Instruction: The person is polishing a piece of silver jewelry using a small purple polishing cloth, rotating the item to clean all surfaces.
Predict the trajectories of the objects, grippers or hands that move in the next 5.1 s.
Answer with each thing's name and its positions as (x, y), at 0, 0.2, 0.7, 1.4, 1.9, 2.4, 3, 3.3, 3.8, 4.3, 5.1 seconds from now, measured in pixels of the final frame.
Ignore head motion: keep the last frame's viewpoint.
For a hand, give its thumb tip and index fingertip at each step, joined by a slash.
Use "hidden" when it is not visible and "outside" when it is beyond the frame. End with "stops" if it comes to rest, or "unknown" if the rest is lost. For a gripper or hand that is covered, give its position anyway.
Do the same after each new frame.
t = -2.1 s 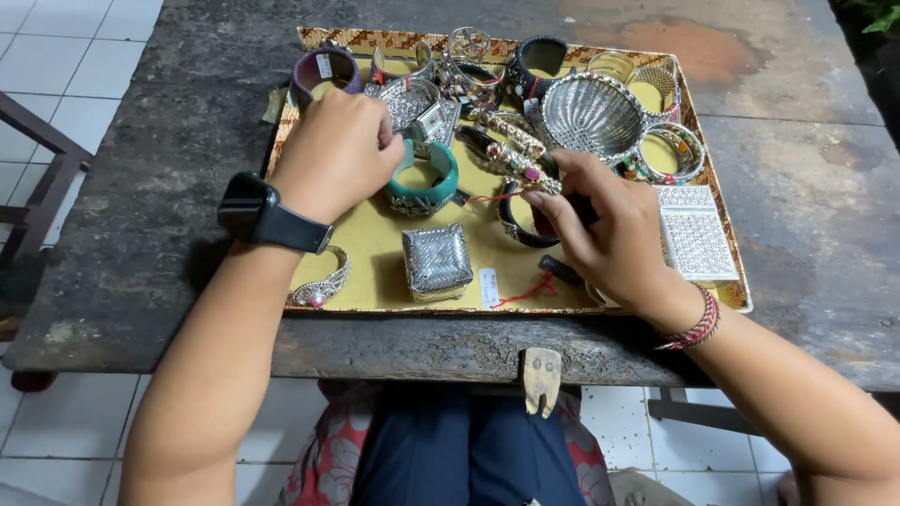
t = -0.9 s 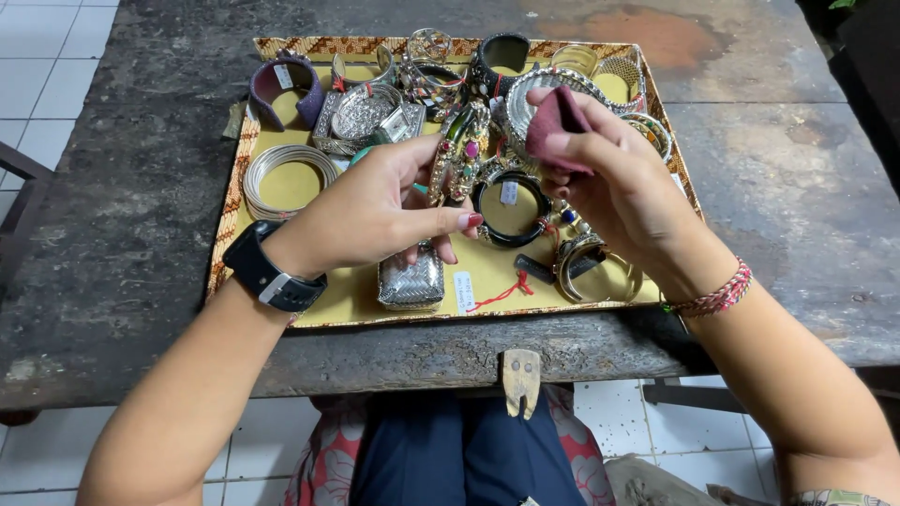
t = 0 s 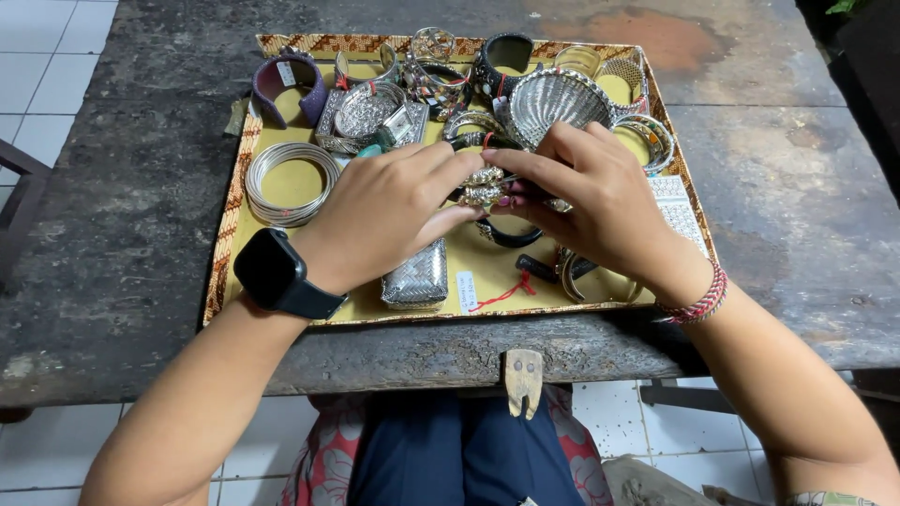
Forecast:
dark bangle with ornate jeweled metal ends: (485, 171) (485, 172) (485, 175) (484, 168) (485, 182) (482, 156) (474, 204) (487, 176) (488, 178) (490, 181) (495, 160)
small purple polishing cloth: (529, 191) (527, 193) (525, 195) (525, 193) (525, 202) (524, 197) (533, 214) (529, 199) (528, 193) (537, 188) (558, 174)
left hand: (470, 220)/(476, 160) (475, 214)/(474, 161) (474, 212)/(479, 161) (471, 211)/(475, 152) (456, 180)/(471, 163) (448, 158)/(476, 156) (439, 172)/(480, 170) (446, 181)/(463, 98) (498, 233)/(504, 188) (489, 224)/(497, 179) (485, 222)/(498, 164)
right hand: (504, 195)/(492, 152) (504, 192)/(494, 153) (507, 193)/(503, 163) (495, 199)/(501, 160) (491, 208)/(494, 164) (494, 202)/(502, 165) (490, 242)/(479, 210) (494, 213)/(499, 204) (491, 207)/(518, 220) (496, 199)/(521, 216) (512, 183)/(526, 199)

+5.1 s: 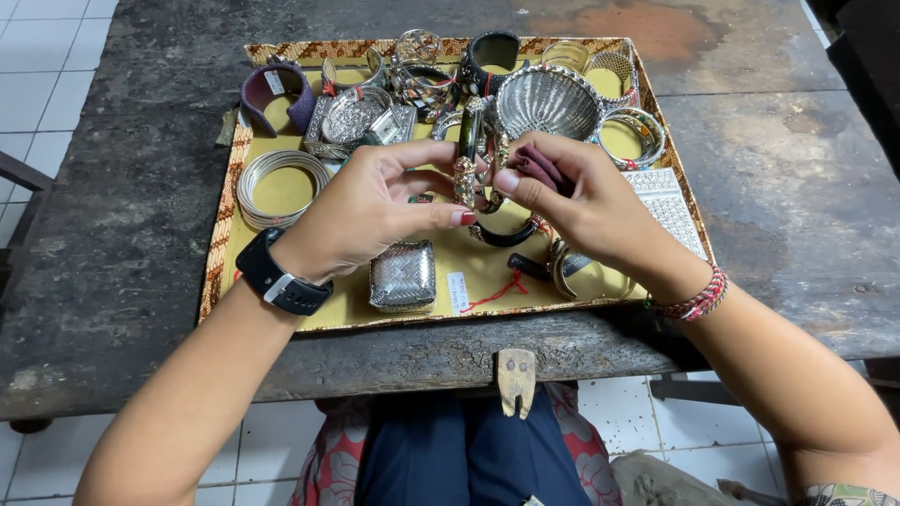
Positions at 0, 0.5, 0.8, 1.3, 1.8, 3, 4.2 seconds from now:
small purple polishing cloth: (540, 169) (543, 163) (543, 162) (543, 166) (546, 167) (546, 171) (536, 191)
left hand: (469, 220)/(481, 162) (481, 223)/(477, 166) (485, 224)/(475, 173) (486, 219)/(470, 177) (484, 222)/(469, 181) (480, 220)/(474, 165) (471, 222)/(477, 148)
right hand: (494, 180)/(510, 196) (503, 168)/(505, 181) (504, 171)/(511, 186) (496, 177)/(504, 189) (500, 178)/(505, 188) (496, 187)/(497, 189) (479, 202)/(479, 198)

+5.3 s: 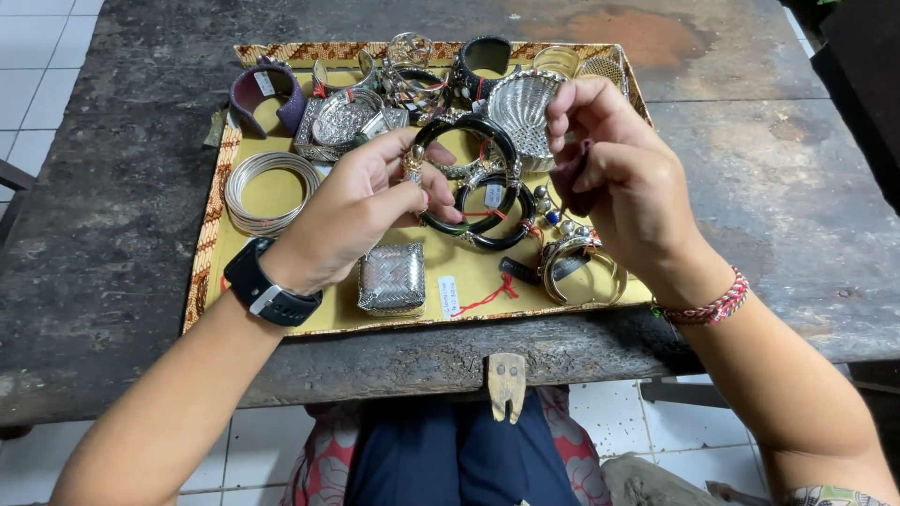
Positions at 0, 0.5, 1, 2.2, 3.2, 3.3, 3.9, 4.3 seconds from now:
dark bangle with ornate jeweled metal ends: (463, 173) (464, 190) (397, 104) (455, 192) (455, 197) (451, 194) (452, 200) (458, 201)
small purple polishing cloth: (572, 177) (537, 157) (538, 133) (511, 170) (501, 190) (490, 183) (503, 193) (511, 194)
left hand: (429, 192)/(451, 158) (435, 194)/(461, 176) (391, 116)/(382, 104) (461, 214)/(467, 164) (466, 209)/(480, 170) (461, 198)/(480, 168) (467, 210)/(479, 167) (473, 223)/(488, 171)
right hand: (590, 188)/(558, 117) (536, 136)/(528, 106) (565, 104)/(577, 100) (548, 135)/(542, 134) (499, 182)/(508, 180) (500, 181)/(490, 166) (505, 179)/(508, 178) (503, 181)/(517, 189)

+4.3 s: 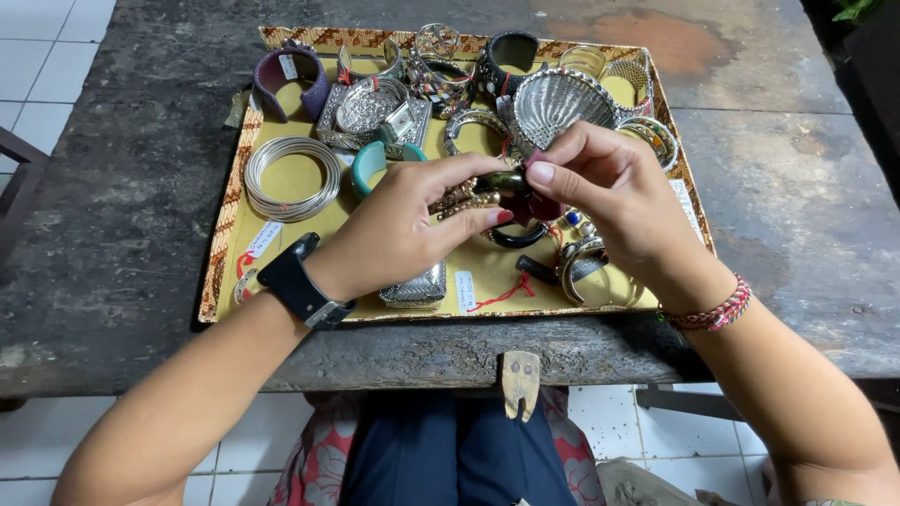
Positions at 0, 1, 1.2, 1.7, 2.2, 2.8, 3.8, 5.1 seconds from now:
dark bangle with ornate jeweled metal ends: (485, 194) (485, 197) (488, 196) (491, 203) (489, 199) (481, 187) (492, 202) (503, 199)
small purple polishing cloth: (539, 190) (530, 169) (527, 164) (519, 177) (519, 165) (523, 163) (526, 182) (533, 193)
left hand: (499, 217)/(517, 165) (498, 205)/(497, 164) (497, 199)/(501, 158) (500, 214)/(500, 180) (498, 199)/(496, 171) (492, 189)/(488, 143) (501, 209)/(508, 155) (484, 238)/(512, 188)
right hand: (532, 175)/(545, 185) (519, 181)/(517, 166) (514, 170)/(525, 163) (524, 191)/(505, 178) (513, 176)/(533, 167) (544, 161)/(521, 139) (536, 175)/(529, 164) (542, 196)/(543, 217)

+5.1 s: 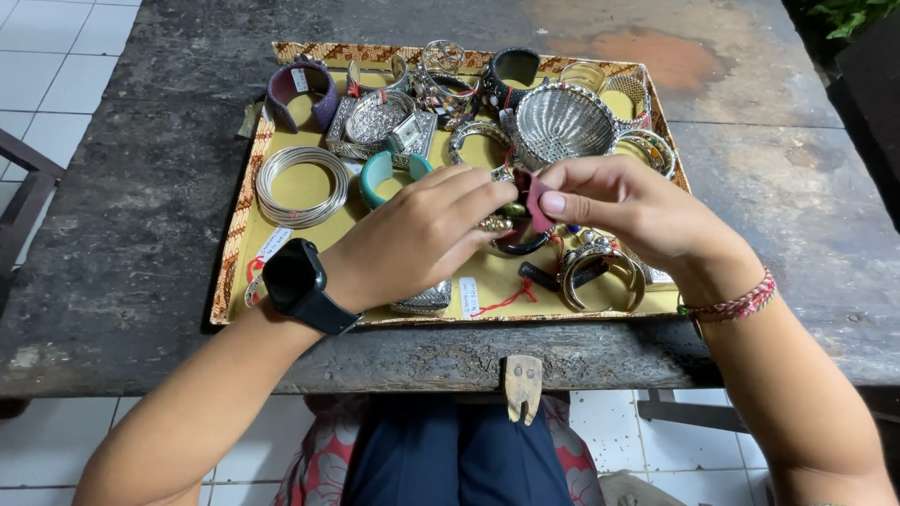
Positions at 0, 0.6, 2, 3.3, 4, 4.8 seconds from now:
dark bangle with ornate jeweled metal ends: (506, 208) (488, 208) (483, 197) (485, 205) (488, 206) (496, 181)
small purple polishing cloth: (536, 202) (517, 243) (517, 166) (506, 170) (514, 174) (534, 152)
left hand: (488, 245)/(516, 197) (456, 194)/(496, 176) (487, 189)/(463, 170) (488, 194)/(465, 172) (495, 202)/(469, 180) (491, 194)/(494, 145)
right hand: (545, 205)/(545, 225) (534, 226)/(531, 265) (522, 186)/(505, 173) (520, 192)/(494, 166) (518, 190)/(499, 186) (553, 162)/(548, 136)

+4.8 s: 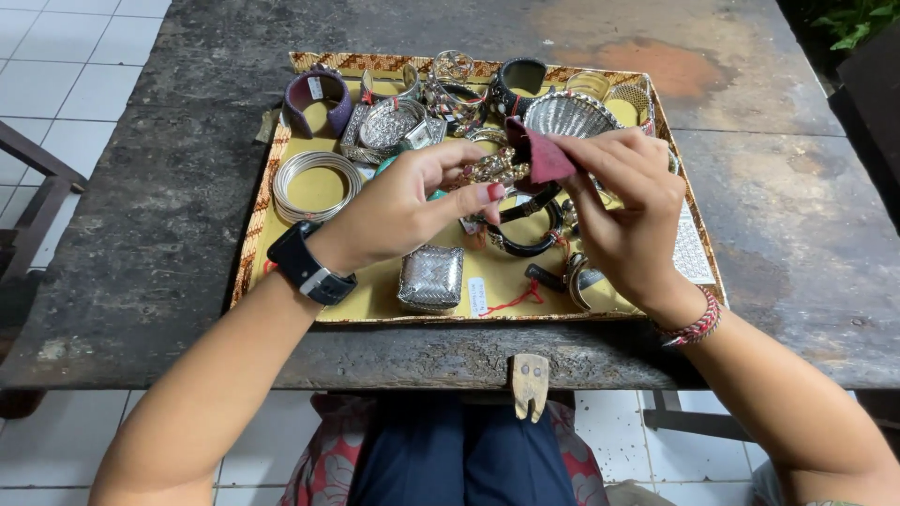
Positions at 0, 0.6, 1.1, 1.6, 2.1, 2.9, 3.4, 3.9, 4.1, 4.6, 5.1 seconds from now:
dark bangle with ornate jeweled metal ends: (503, 183) (484, 165) (480, 202) (463, 220) (480, 208) (496, 210) (496, 220) (505, 213) (501, 207) (495, 197) (494, 198)
small purple polishing cloth: (540, 156) (537, 154) (519, 193) (501, 217) (509, 217) (529, 209) (528, 226) (540, 224) (538, 222) (531, 202) (523, 195)
left hand: (499, 195)/(501, 149) (484, 167)/(492, 153) (505, 222)/(524, 193) (509, 248)/(510, 207) (498, 228)/(512, 207) (506, 207)/(524, 209) (506, 233)/(527, 197) (509, 215)/(528, 213) (513, 217)/(526, 214) (514, 191)/(530, 198) (503, 194)/(517, 201)
right hand: (558, 165)/(554, 141) (543, 173)/(546, 159) (530, 197)/(521, 193) (513, 214)/(520, 193) (515, 214)/(521, 207) (533, 209)/(534, 213) (528, 222)/(535, 228) (546, 239)/(528, 219) (532, 243)/(522, 208) (531, 211)/(507, 172) (524, 207)/(509, 174)

